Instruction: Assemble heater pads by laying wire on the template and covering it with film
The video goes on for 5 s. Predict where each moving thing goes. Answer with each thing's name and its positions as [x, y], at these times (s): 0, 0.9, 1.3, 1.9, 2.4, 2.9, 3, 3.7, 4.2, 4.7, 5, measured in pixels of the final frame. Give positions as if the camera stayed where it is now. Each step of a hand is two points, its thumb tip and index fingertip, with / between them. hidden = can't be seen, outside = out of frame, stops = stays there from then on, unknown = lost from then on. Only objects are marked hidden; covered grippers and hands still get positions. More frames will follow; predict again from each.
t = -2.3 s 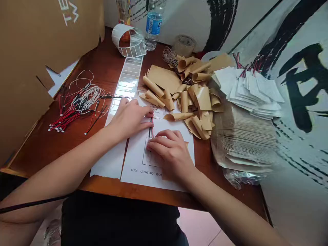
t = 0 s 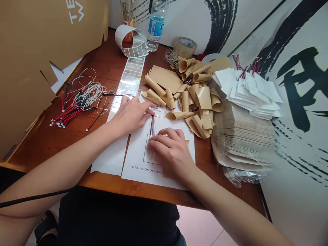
left hand: [148, 113]/[153, 109] [154, 125]/[153, 113] [150, 117]/[152, 113] [152, 120]/[152, 114] [151, 119]/[152, 114] [152, 119]/[151, 114] [152, 118]/[152, 114] [151, 117]/[152, 114] [154, 125]/[151, 115] [152, 133]/[150, 117] [152, 134]/[150, 117]
right hand: [153, 142]/[149, 147] [152, 143]/[149, 148] [157, 145]/[149, 147] [163, 144]/[151, 146] [150, 145]/[152, 145] [151, 142]/[152, 147] [151, 142]/[152, 147] stops

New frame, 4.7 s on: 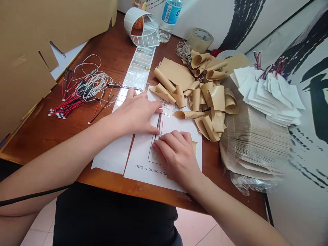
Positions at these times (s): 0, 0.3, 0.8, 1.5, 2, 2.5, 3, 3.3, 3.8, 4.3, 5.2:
left hand: [158, 131]/[157, 114] [158, 132]/[157, 114] [159, 133]/[157, 114] [159, 134]/[157, 114] [162, 131]/[159, 113] [157, 140]/[160, 111] [157, 142]/[162, 106] [156, 124]/[162, 102] [159, 113]/[162, 103] [161, 118]/[159, 110] [158, 113]/[159, 111]
right hand: [159, 141]/[157, 150] [159, 143]/[156, 150] [162, 145]/[155, 147] [160, 146]/[153, 148] [166, 140]/[164, 137] [168, 142]/[164, 140] [170, 140]/[168, 144] [173, 142]/[166, 147] [166, 146]/[158, 148] stops

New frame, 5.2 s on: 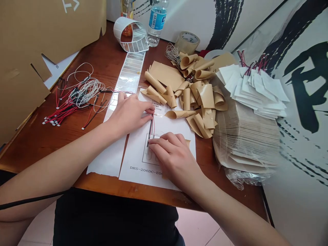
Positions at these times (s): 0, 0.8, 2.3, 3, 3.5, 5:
left hand: [151, 115]/[151, 113] [152, 116]/[152, 113] [151, 128]/[149, 123] [150, 127]/[148, 128] [153, 132]/[148, 128] [152, 136]/[151, 120]
right hand: [158, 146]/[151, 152] [157, 147]/[150, 151] [156, 147]/[151, 153] [152, 150]/[151, 158] [154, 152]/[154, 164] [153, 155]/[152, 162]

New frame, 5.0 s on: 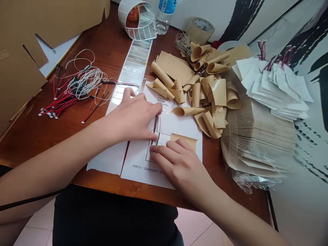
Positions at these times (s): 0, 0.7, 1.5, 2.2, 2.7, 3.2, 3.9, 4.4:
left hand: [156, 133]/[156, 116] [157, 135]/[155, 116] [157, 135]/[155, 116] [153, 140]/[155, 119] [153, 143]/[156, 121] [154, 145]/[157, 121] stops
right hand: [158, 154]/[155, 160] [161, 156]/[155, 162] [157, 159]/[150, 162] [158, 157]/[151, 162] [158, 158]/[150, 161] [166, 160]/[158, 164] [159, 160]/[153, 166] [157, 160]/[151, 167]

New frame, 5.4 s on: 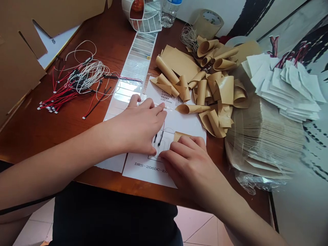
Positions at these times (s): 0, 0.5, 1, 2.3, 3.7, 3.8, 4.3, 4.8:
right hand: [167, 154]/[164, 163] [164, 152]/[163, 159] [166, 152]/[164, 160] [165, 153]/[162, 157] [164, 145]/[164, 149] stops

